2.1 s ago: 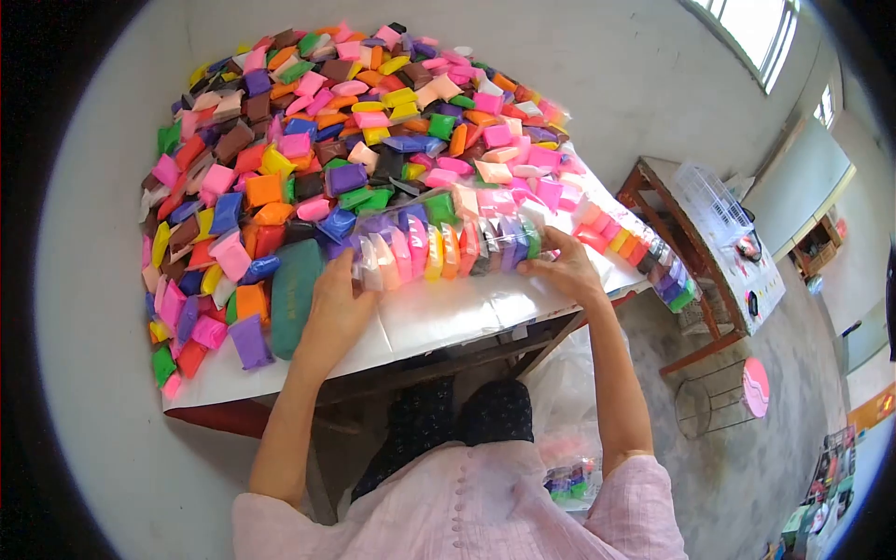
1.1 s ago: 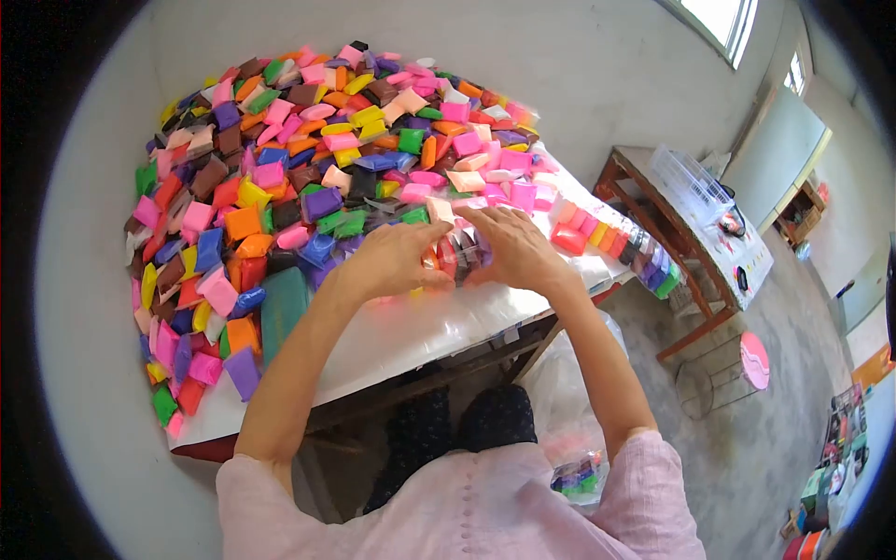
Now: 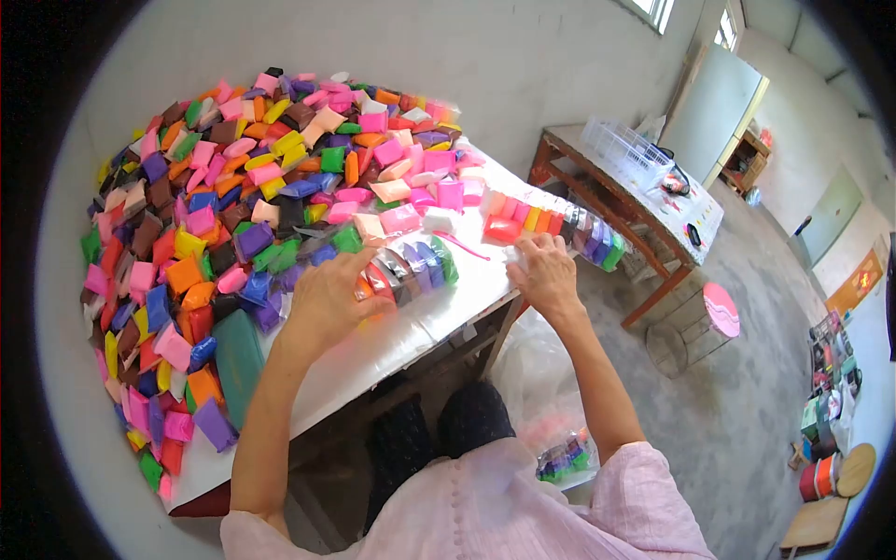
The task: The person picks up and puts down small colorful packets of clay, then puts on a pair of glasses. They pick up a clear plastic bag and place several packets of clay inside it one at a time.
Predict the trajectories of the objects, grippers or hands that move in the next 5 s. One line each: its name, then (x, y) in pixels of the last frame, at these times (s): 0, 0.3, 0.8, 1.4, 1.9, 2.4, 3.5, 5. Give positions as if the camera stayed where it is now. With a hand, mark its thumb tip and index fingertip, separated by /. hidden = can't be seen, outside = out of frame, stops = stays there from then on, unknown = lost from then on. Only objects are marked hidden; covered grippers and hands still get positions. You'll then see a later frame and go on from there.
clear plastic bag of colorful clay packets: (382, 280) (378, 278) (372, 287) (345, 300) (349, 302) (348, 302) (344, 302) (355, 296)
left hand: (386, 306)/(371, 251) (388, 314)/(367, 257) (350, 334)/(330, 256) (307, 349)/(260, 275) (311, 349)/(278, 308) (307, 343)/(263, 312) (309, 368)/(271, 337) (273, 305)/(279, 326)
right hand: (511, 265)/(522, 245) (491, 229)/(499, 221) (460, 221)/(479, 211) (373, 299)/(356, 246) (339, 275)/(320, 273) (339, 295)/(329, 293) (303, 331)/(295, 329) (307, 352)/(289, 327)

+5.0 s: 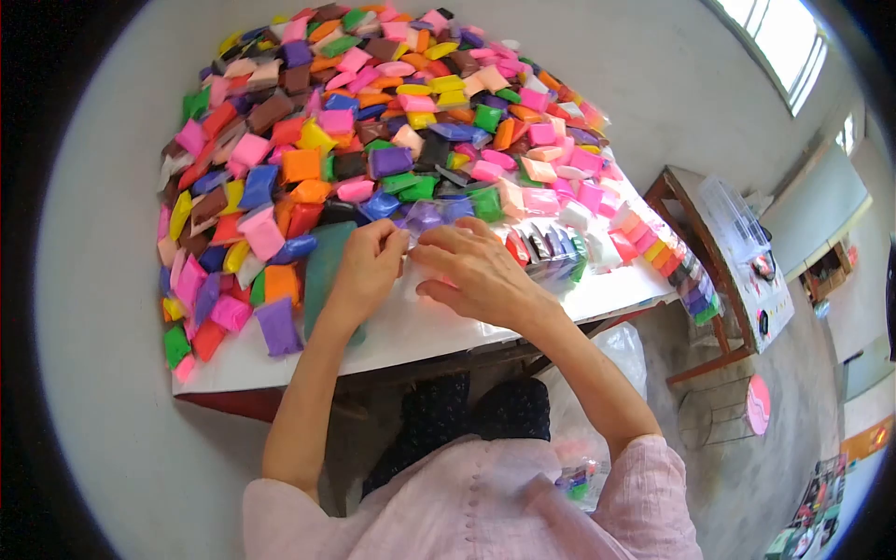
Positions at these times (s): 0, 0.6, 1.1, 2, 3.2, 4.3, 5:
clear plastic bag of colorful clay packets: (496, 256) (525, 256) (524, 255) (514, 257) (510, 262) stops
left hand: (402, 232)/(399, 254) (492, 270)/(487, 222) (506, 283)/(504, 229) (503, 284)/(522, 231) (510, 282)/(533, 238) (490, 286)/(508, 236) (495, 272)/(497, 245)
right hand: (424, 291)/(415, 260) (604, 277)/(615, 237) (600, 278)/(604, 244) (533, 283)/(535, 237) (554, 290)/(569, 235) (523, 282)/(514, 245) (527, 270)/(519, 249)

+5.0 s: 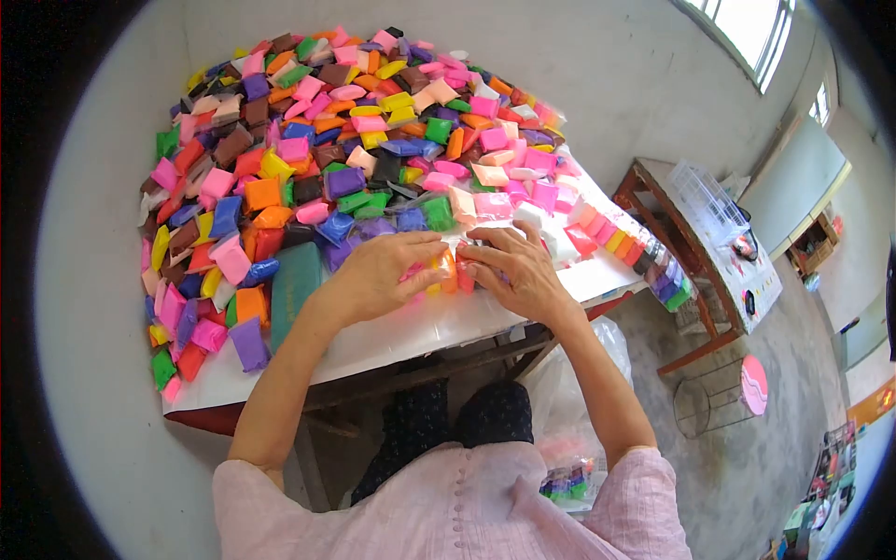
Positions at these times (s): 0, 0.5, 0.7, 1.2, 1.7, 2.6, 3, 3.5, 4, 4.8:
left hand: (438, 276)/(441, 251) (411, 278)/(413, 263) (410, 277)/(403, 268) (406, 269)/(400, 262) (380, 287)/(387, 266) (374, 271)/(374, 266) (372, 282)/(374, 240) (406, 288)/(408, 248) (424, 287)/(427, 246) (473, 267)/(474, 249)
right hand: (472, 271)/(464, 252) (469, 268)/(465, 250) (469, 265)/(471, 246) (478, 252)/(482, 245) (477, 253)/(485, 249) (478, 254)/(484, 251) (478, 256)/(483, 251) (482, 257)/(487, 248) (537, 273)/(539, 246) (535, 224)/(541, 207)

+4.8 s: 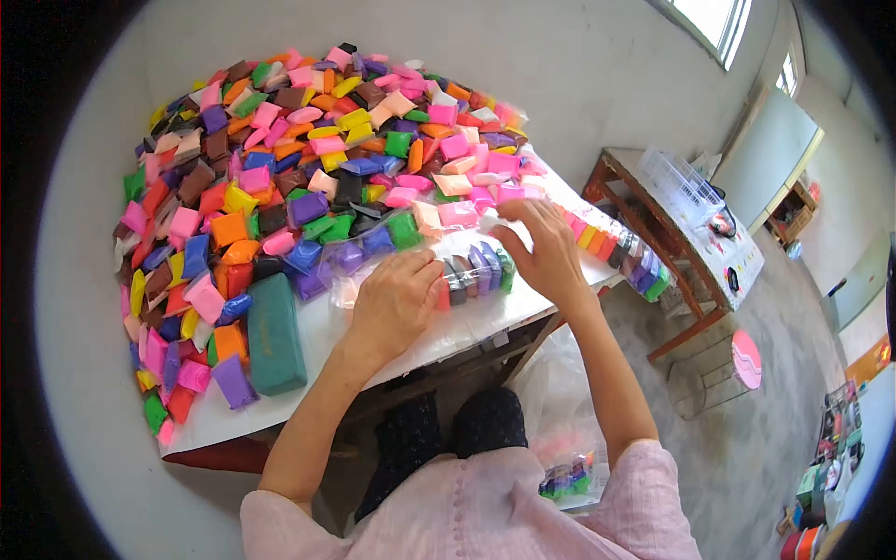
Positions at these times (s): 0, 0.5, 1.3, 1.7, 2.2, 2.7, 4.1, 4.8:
left hand: (440, 284)/(439, 265) (439, 284)/(439, 267) (437, 284)/(433, 270) (449, 371)/(464, 338) (437, 350)/(462, 305) (427, 325)/(449, 302) (421, 294)/(424, 262) (425, 292)/(419, 272)
right hand: (498, 232)/(502, 215) (438, 218)/(426, 208) (432, 250)/(427, 239) (422, 244)/(421, 243) (430, 262)/(423, 257) (445, 281)/(427, 270) (459, 288)/(436, 256) (456, 282)/(445, 267)

